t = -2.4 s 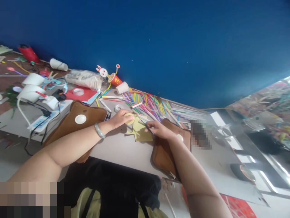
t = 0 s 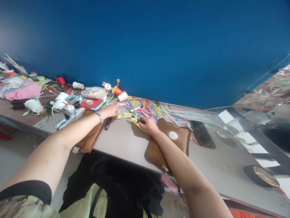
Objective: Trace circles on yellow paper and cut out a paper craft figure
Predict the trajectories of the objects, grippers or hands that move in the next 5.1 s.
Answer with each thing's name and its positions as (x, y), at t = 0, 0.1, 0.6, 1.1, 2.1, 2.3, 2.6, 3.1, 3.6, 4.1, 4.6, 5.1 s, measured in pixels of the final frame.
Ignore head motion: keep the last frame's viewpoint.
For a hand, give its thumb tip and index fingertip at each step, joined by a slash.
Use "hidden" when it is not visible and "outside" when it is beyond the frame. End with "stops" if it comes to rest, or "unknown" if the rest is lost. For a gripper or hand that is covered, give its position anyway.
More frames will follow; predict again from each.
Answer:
black-handled scissors: (140, 120) (140, 120) (139, 122) (139, 123) (146, 117) (145, 119) (143, 122) (143, 122) (148, 117) (142, 118) (144, 114) (145, 114)
yellow paper scrap with traced circles: (127, 115) (127, 115) (126, 108) (127, 107) (133, 110) (136, 119) (133, 130) (133, 128) (135, 116) (137, 117) (136, 122) (132, 112)
yellow paper sheet: (137, 123) (137, 123) (138, 128) (139, 130) (141, 126) stops
left hand: (118, 115)/(118, 108) (117, 114)/(119, 106) (117, 114)/(118, 111) (123, 111)/(123, 109) (132, 111)/(132, 111) (133, 120)/(135, 119) (128, 129)/(128, 129) (129, 126)/(128, 127) (132, 117)/(132, 118) (135, 117)/(133, 117) (135, 124)/(134, 123) (133, 112)/(131, 115)
right hand: (139, 122)/(144, 125) (139, 122)/(143, 125) (138, 124)/(144, 126) (137, 126)/(143, 127) (141, 118)/(147, 121) (142, 120)/(147, 121) (143, 124)/(144, 123) (143, 124)/(145, 123) (144, 118)/(148, 119) (137, 119)/(140, 121) stops

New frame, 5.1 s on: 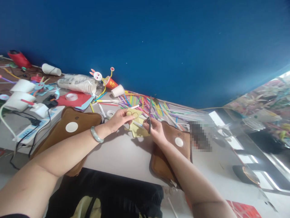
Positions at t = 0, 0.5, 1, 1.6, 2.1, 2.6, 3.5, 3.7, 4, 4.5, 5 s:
black-handled scissors: (150, 119) (141, 126) stops
yellow paper scrap with traced circles: (133, 114) (130, 109) (131, 111) (131, 111) (131, 112) (131, 112) (130, 111) stops
left hand: (136, 116)/(132, 119) (132, 111)/(127, 114) (133, 113)/(129, 116) (134, 114)/(129, 117) (134, 114)/(128, 118) (134, 114)/(127, 117) (133, 114)/(130, 116) (133, 114)/(129, 116) (133, 114)/(129, 115) stops
right hand: (141, 123)/(145, 126) (135, 132)/(141, 133) (136, 132)/(140, 134) (138, 131)/(141, 134) stops

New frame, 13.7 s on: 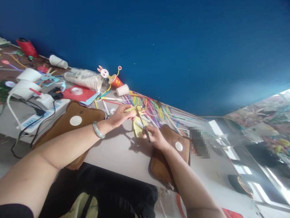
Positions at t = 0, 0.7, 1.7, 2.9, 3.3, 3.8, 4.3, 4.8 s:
black-handled scissors: (144, 125) (143, 125) (143, 126) (143, 126) (144, 126) (144, 126) (154, 122) (149, 124)
yellow paper scrap with traced circles: (134, 110) (133, 110) (132, 112) (132, 111) (133, 111) (133, 111) (136, 118) (140, 124)
left hand: (135, 114)/(131, 117) (136, 115)/(135, 119) (137, 116)/(135, 121) (136, 115)/(136, 119) (137, 115)/(134, 119) (137, 115)/(134, 118) (139, 121)/(136, 123) (138, 126)/(134, 127)
right hand: (141, 135)/(148, 138) (141, 136)/(147, 138) (140, 135)/(147, 138) (140, 134)/(148, 138) (140, 133)/(148, 137) (140, 133)/(147, 137) (146, 126)/(149, 130) (144, 125)/(148, 130)

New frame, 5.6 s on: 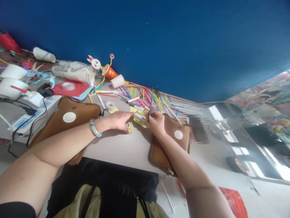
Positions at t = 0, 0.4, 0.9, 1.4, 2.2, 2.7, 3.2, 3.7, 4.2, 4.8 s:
black-handled scissors: (150, 110) (153, 109) (152, 109) (148, 112) (149, 112) (141, 115) stops
yellow paper scrap with traced circles: (145, 113) (148, 113) (142, 116) (142, 117) (138, 116) (131, 105) stops
left hand: (129, 131)/(131, 121) (132, 121)/(132, 119) (142, 120)/(140, 113) (140, 116)/(138, 117) (143, 117)/(139, 118) (136, 106)/(133, 108) (136, 106)/(134, 109) (137, 106)/(133, 110) stops
right hand: (145, 112)/(148, 117) (147, 111)/(149, 116) (144, 114)/(147, 118) (140, 117)/(144, 120) (141, 116)/(144, 119) (139, 121)/(138, 124) (137, 122)/(139, 126) stops

